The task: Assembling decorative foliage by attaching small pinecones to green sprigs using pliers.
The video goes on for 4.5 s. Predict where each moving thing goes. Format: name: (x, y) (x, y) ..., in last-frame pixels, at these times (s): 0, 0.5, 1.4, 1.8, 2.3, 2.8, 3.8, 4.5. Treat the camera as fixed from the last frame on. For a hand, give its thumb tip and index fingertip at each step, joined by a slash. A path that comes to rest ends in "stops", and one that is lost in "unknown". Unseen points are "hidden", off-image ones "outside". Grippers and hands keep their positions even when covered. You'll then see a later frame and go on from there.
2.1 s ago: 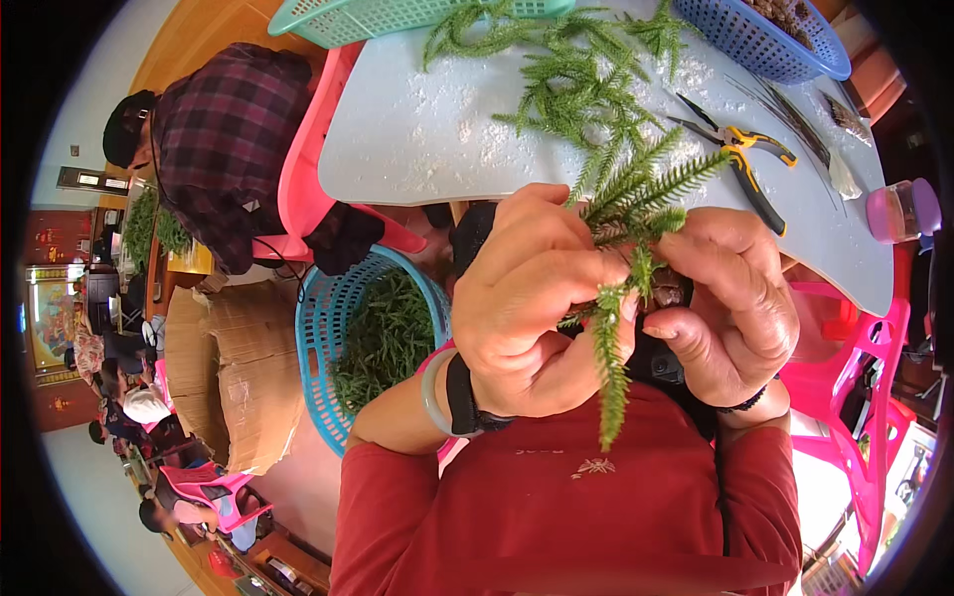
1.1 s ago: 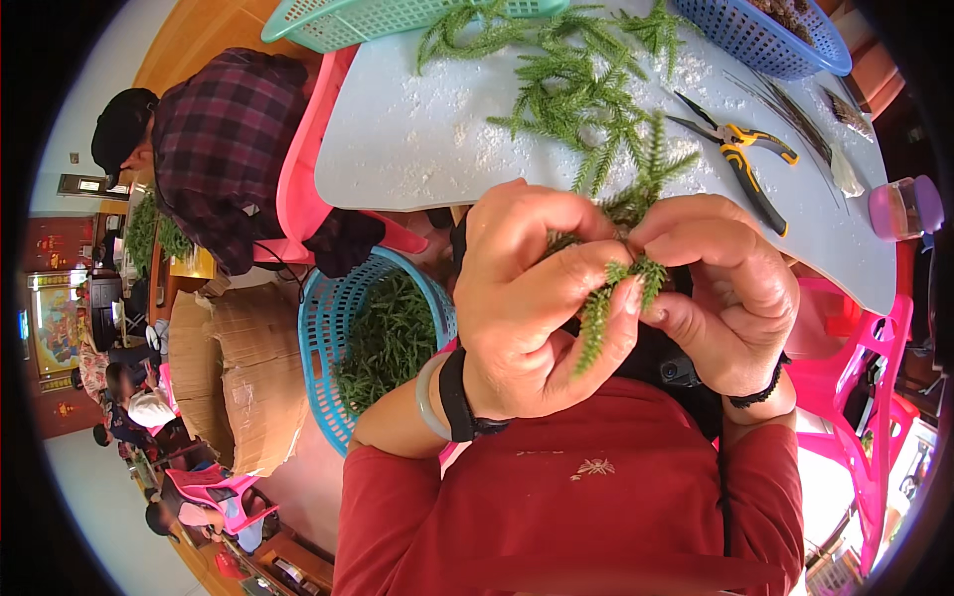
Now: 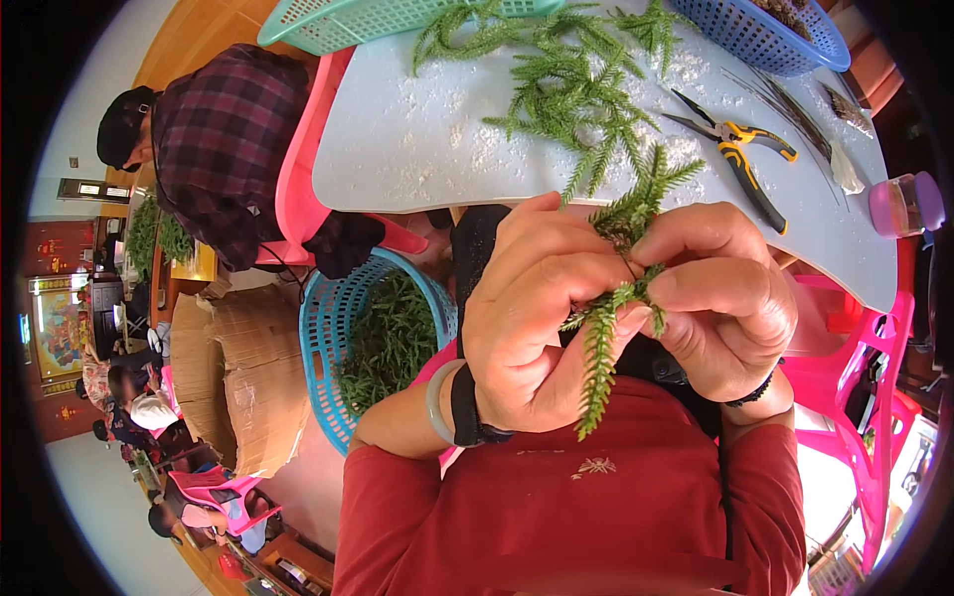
green sprig bunch with pinecone: (626, 253) (620, 252) (631, 238) (612, 239) (616, 255) (619, 278) (633, 315) (635, 327)
yellow and black needle-nose pliers: (729, 137) (729, 137) (729, 137) (729, 137) (729, 137) (729, 137) (714, 260) (708, 266)
left hand: (644, 314)/(618, 282) (643, 297)/(619, 287) (636, 293)/(616, 271) (593, 273)/(589, 275) (592, 274)/(570, 276) (599, 285)/(581, 292) (619, 337)/(602, 317) (621, 334)/(602, 316)
right hand: (634, 319)/(649, 294) (639, 305)/(646, 290) (630, 316)/(639, 287) (611, 318)/(615, 291) (672, 311)/(700, 270) (757, 209)/(762, 123) (739, 290)/(704, 225) (722, 290)/(692, 229)

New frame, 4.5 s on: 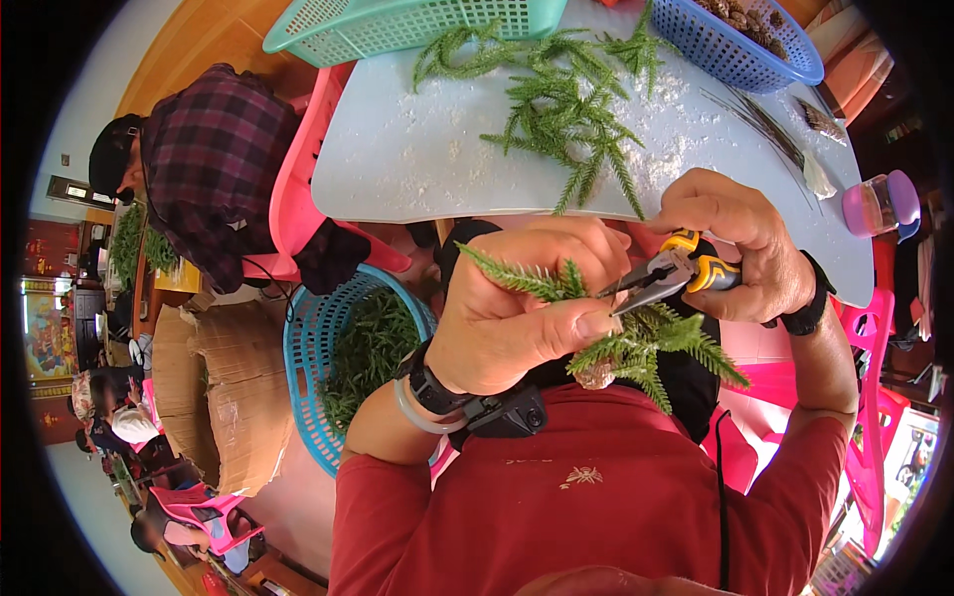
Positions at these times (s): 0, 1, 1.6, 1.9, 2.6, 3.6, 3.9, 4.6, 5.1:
green sprig bunch with pinecone: (619, 325) (625, 260) (602, 293) (607, 308) (636, 247) (576, 287) (584, 334) (590, 277) (585, 352)
yellow and black needle-nose pliers: (683, 268) (695, 240) (691, 251) (683, 258) (726, 239) (674, 259) (680, 275) (661, 289) (675, 280)
left hand: (607, 330)/(588, 318) (610, 270)/(606, 250) (589, 281)/(593, 266) (588, 284)/(600, 263) (632, 288)/(633, 242) (580, 315)/(548, 271) (600, 312)/(631, 231) (578, 282)/(574, 269) (595, 340)/(583, 294)
right hand: (698, 294)/(668, 238) (707, 283)/(693, 225) (708, 289)/(686, 218) (699, 279)/(683, 220) (736, 274)/(726, 226) (693, 303)/(681, 244) (695, 314)/(683, 256) (668, 327)/(664, 267) (685, 304)/(670, 238)

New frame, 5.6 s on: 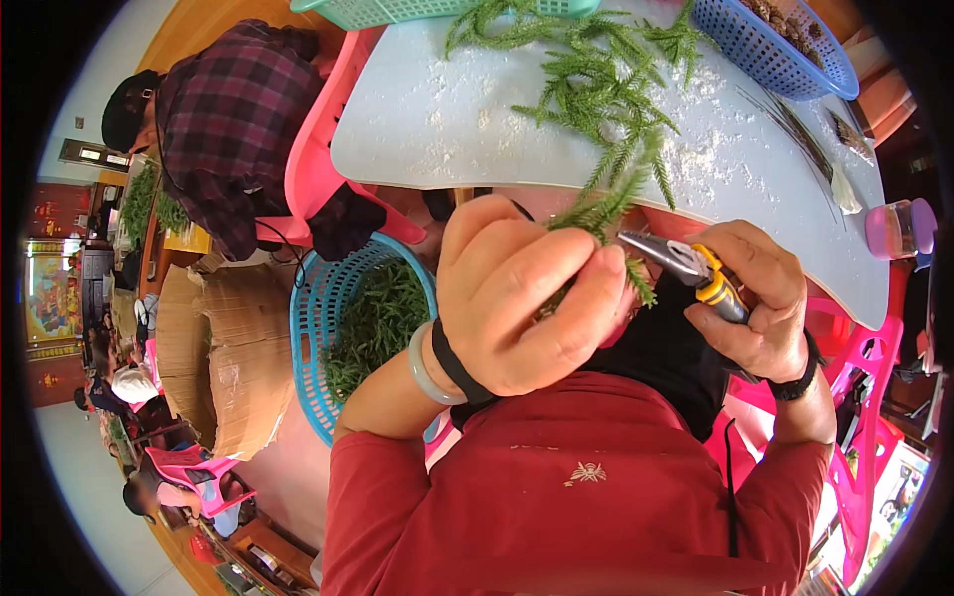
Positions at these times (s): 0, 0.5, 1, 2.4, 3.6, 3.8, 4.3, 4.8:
green sprig bunch with pinecone: (604, 231) (610, 297) (604, 240) (574, 337) (562, 297) (565, 287) (580, 299) (611, 223)
yellow and black needle-nose pliers: (701, 268) (696, 270) (696, 256) (692, 275) (676, 269) (685, 259) (681, 268) (678, 263)
left hand: (601, 283)/(617, 254) (614, 294)/(636, 233) (609, 278)/(619, 220) (601, 310)/(605, 297) (576, 269)/(573, 238) (574, 259)/(580, 232) (602, 270)/(609, 247) (586, 222)/(594, 216)
right hand: (694, 303)/(695, 239) (699, 300)/(696, 240) (691, 300)/(690, 238) (697, 296)/(686, 227) (683, 311)/(671, 250) (682, 302)/(674, 238) (687, 309)/(683, 250) (674, 308)/(677, 250)

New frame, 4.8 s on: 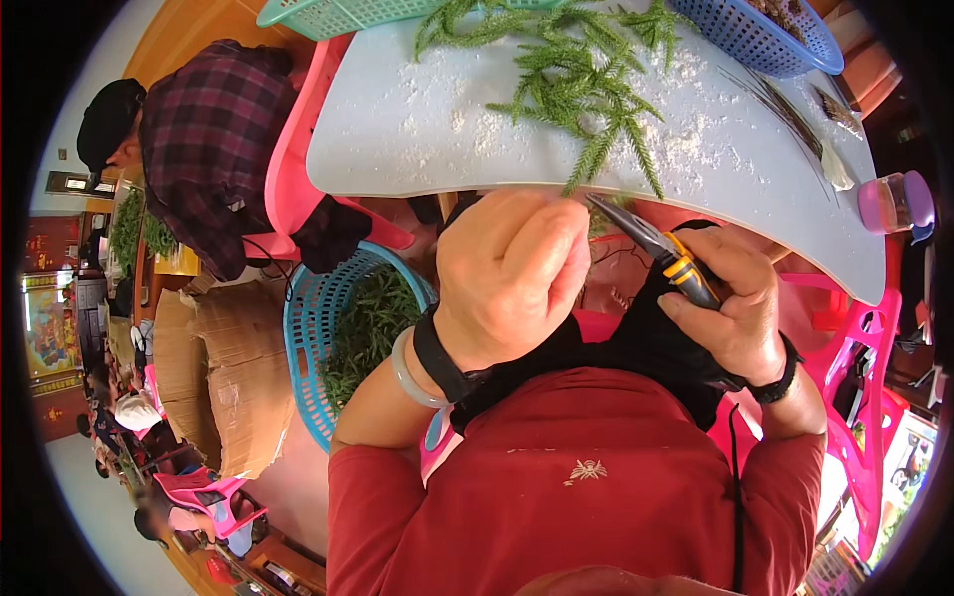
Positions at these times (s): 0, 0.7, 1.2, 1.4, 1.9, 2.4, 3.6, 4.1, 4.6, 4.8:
green sprig bunch with pinecone: (596, 221) (596, 286) (600, 290) (599, 288) (603, 289) (591, 287) (585, 286) (588, 273) (571, 282) (572, 273)
yellow and black needle-nose pliers: (669, 255) (739, 247) (736, 242) (729, 240) (718, 243) (685, 265) (682, 252) (673, 255) (654, 257) (651, 260)
left hand: (570, 221)/(578, 215) (579, 244)/(578, 240) (584, 245)/(583, 241) (584, 244)/(583, 241) (581, 240)/(579, 232) (581, 240)/(581, 214) (579, 258)/(559, 240) (578, 246)/(570, 241) (565, 252)/(559, 243) (562, 249)/(553, 245)
right hand: (667, 301)/(668, 241) (772, 256)/(782, 203) (778, 240)/(781, 202) (782, 243)/(767, 203) (759, 259)/(752, 200) (700, 312)/(690, 243) (705, 289)/(696, 209) (692, 292)/(684, 216) (665, 289)/(665, 227) (662, 290)/(665, 228)

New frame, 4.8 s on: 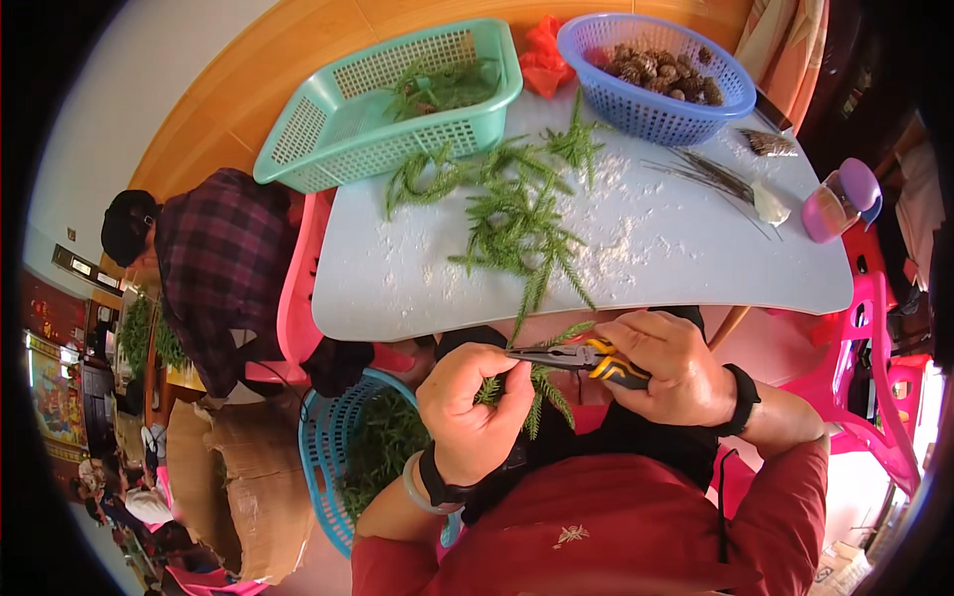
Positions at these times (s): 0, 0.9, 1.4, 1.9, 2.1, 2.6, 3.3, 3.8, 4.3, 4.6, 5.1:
green sprig bunch with pinecone: (537, 380) (378, 127) (407, 91) stops
yellow and black needle-nose pliers: (593, 358) (659, 238) (662, 231) stops
curled green sprig: (432, 176) (432, 176) (432, 176) (433, 173) (434, 159) (566, 287) (592, 329) (625, 346) (634, 361) (607, 349) (609, 333)
left hand: (519, 365)/(509, 364) (331, 129)/(332, 128) (427, 157)/(417, 153) (435, 181)/(419, 176) (451, 178)/(438, 167) (584, 330)/(551, 273) (560, 357)/(561, 295) (596, 374)/(594, 340) (602, 387)/(603, 376) (548, 334)/(574, 330) (570, 353)/(586, 319)
right hand: (613, 376)/(601, 328) (673, 271)/(677, 217) (669, 265)/(679, 212) (666, 267)/(677, 212) (669, 267)/(679, 212) (665, 265)/(677, 208) (657, 336)/(673, 270) (647, 365)/(652, 330) (648, 374)/(663, 338) (631, 390)/(643, 359) (608, 391)/(614, 375)

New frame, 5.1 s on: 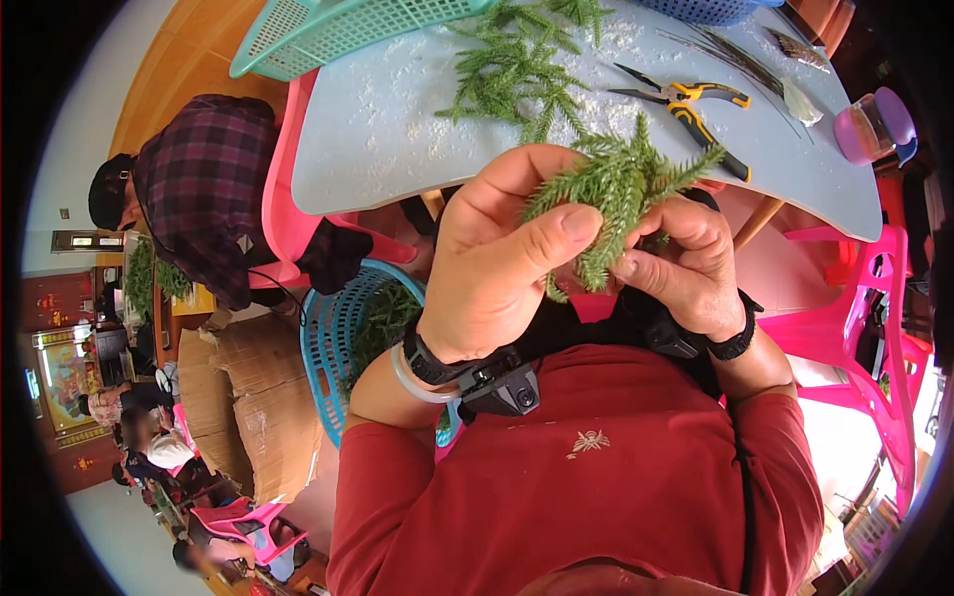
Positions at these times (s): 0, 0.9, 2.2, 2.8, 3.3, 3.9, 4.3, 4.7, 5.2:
curled green sprig: (619, 194) (634, 245) (615, 209) (582, 133) (575, 152) (533, 153) (542, 160) (561, 162) (579, 169)
left hand: (567, 203)/(589, 168) (610, 227)/(612, 213) (583, 184)/(597, 223) (570, 170)/(589, 165) (547, 144)/(559, 144) (486, 143)/(501, 122) (490, 148)/(502, 129) (519, 151)/(525, 138) (546, 159)/(551, 149)
right hand: (617, 270)/(625, 250) (632, 259)/(657, 209) (694, 68)/(694, 48) outside outside outside outside outside outside

